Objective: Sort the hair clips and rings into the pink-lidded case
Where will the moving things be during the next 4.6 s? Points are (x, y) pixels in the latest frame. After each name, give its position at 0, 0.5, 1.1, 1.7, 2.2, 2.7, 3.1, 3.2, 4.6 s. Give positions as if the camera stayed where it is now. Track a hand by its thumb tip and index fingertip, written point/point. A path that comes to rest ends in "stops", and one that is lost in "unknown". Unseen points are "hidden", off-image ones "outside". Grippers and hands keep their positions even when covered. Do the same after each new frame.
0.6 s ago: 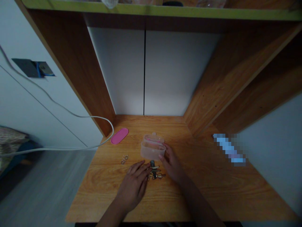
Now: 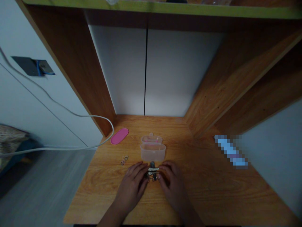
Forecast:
cream and gold hair clip: (153, 170) (152, 176) (150, 177) (134, 169) (142, 183) (146, 182) (146, 186) (146, 188) (143, 179)
cream and gold hair clip: (153, 172) (154, 176) (154, 177) (157, 176) (157, 177) (157, 173) (156, 176) (156, 178) (154, 178)
left hand: (146, 179)/(150, 168) (146, 180)/(151, 174) (145, 179)/(150, 173) (132, 169)/(131, 158) (143, 182)/(142, 170) (145, 187)/(145, 170) (144, 187)/(145, 174) (145, 189)/(145, 174) (145, 190)/(142, 164)
right hand: (162, 174)/(160, 168) (160, 177)/(158, 177) (158, 179)/(157, 180) (161, 178)/(157, 177) (161, 182)/(158, 176) (156, 180)/(155, 178) (155, 184)/(151, 180) (155, 186)/(151, 183) (154, 185)/(152, 184)

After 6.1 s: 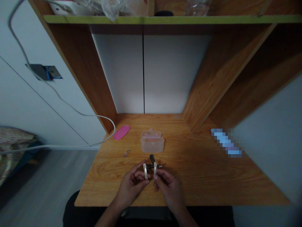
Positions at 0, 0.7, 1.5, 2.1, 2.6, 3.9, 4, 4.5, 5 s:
cream and gold hair clip: (146, 172) (147, 171) (148, 171) (147, 170) (147, 172) (154, 181) (154, 180) (143, 169) (155, 139)
cream and gold hair clip: (155, 169) (156, 171) (159, 170) (154, 170) (154, 173) (157, 183) (158, 182) (146, 167) (157, 140)
left hand: (149, 182)/(146, 161) (149, 181)/(147, 162) (149, 181)/(147, 161) (149, 179)/(147, 161) (148, 179)/(147, 162) (150, 182)/(153, 185) (150, 181)/(152, 184) (140, 171)/(144, 167) (139, 169)/(143, 167)
right hand: (155, 176)/(152, 173) (155, 176)/(154, 174) (157, 175)/(156, 174) (153, 175)/(151, 174) (153, 176)/(152, 177) (152, 183)/(150, 179) (152, 181)/(150, 179) (146, 165)/(145, 164) (152, 139)/(151, 139)

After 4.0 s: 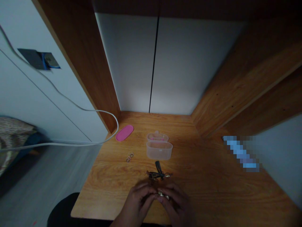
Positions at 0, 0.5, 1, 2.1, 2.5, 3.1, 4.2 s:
cream and gold hair clip: (162, 195) (150, 182) (164, 146) (155, 148) (152, 149) stops
cream and gold hair clip: (165, 196) (153, 180) (165, 147) (163, 149) (160, 150) (161, 147) (161, 147)
left hand: (157, 196)/(160, 199) (147, 183)/(150, 178) (145, 181)/(149, 177) (149, 183)/(153, 177) (148, 182)/(152, 179) (146, 180)/(150, 179) (148, 181)/(151, 173)
right hand: (159, 196)/(157, 194) (154, 179)/(153, 177) (160, 145)/(158, 145) (158, 149)/(156, 145) (162, 152)/(159, 149) (165, 155)/(161, 156) (161, 174)/(161, 174)

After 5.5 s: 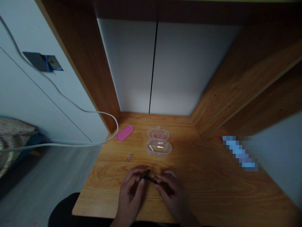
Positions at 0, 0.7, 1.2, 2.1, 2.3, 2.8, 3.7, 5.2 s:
black snap hair clip: (145, 175) (139, 183) (142, 180) (141, 179) (139, 178) (135, 184) (141, 172) (140, 176)
black snap hair clip: (151, 180) (157, 174) (157, 179) (159, 181) (155, 179) (155, 179) (161, 175) (157, 178)
left hand: (142, 181)/(144, 185) (136, 183)/(132, 192) (143, 180)/(138, 176) (146, 184)/(142, 168) (143, 178)/(142, 166) (131, 179)/(139, 187) (141, 179)/(143, 179) (146, 183)/(147, 188)
right hand: (158, 183)/(157, 177) (159, 188)/(155, 179) (154, 195)/(153, 183) (160, 183)/(157, 180) (161, 182)/(158, 179) (162, 183)/(160, 177) (162, 182)/(162, 184) (157, 186)/(157, 186)

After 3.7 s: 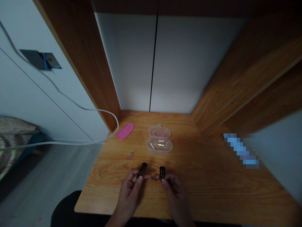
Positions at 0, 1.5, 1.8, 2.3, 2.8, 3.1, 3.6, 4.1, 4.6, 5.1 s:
black snap hair clip: (142, 170) (141, 174) (150, 176) (147, 178) (151, 181) (155, 183) (162, 142) (157, 147) stops
black snap hair clip: (162, 173) (158, 175) (157, 176) (157, 179) (154, 181) (158, 183) (163, 142) (161, 148) stops
gold bow-shaped hair clip: (155, 177) (155, 177) (155, 177) (155, 177) (155, 177) (155, 177) (155, 177) (155, 180) (156, 180) (149, 173)
left hand: (143, 177)/(145, 176) (147, 180)/(149, 186) (153, 185)/(154, 191) (154, 186)/(155, 193) (155, 188)/(153, 197) (156, 190)/(155, 195) (152, 185)/(156, 185) (152, 183)/(154, 173) (152, 182)/(155, 180) (149, 180)/(147, 169)
right hand: (163, 180)/(164, 181) (158, 183)/(159, 184) (159, 184)/(158, 183) (158, 187)/(158, 188) (158, 187)/(156, 187) (158, 186)/(157, 189) (165, 144)/(163, 143) (170, 171)/(167, 167) (172, 176)/(170, 174) (162, 174)/(162, 177)

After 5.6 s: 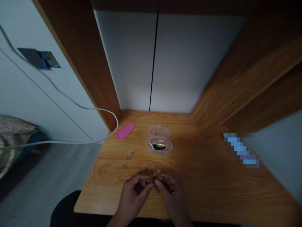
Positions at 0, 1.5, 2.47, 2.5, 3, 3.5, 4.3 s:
gold bow-shaped hair clip: (152, 178) (150, 187) (149, 175) (149, 175) (149, 176) (150, 177) (155, 187)
gold bow-shaped hair clip: (159, 177) (170, 177) (167, 175) (167, 175) (164, 178) (161, 183) (159, 183)
left hand: (151, 184)/(151, 182) (149, 184)/(147, 185) (151, 186)/(148, 177) (151, 186)/(148, 177) (151, 186)/(149, 179) (153, 189)/(152, 179) (158, 197)/(159, 187)
right hand: (157, 181)/(156, 180) (169, 178)/(163, 176) (168, 177)/(164, 175) (169, 177)/(165, 175) (165, 177)/(164, 173) (160, 181)/(161, 181) (158, 186)/(160, 181)

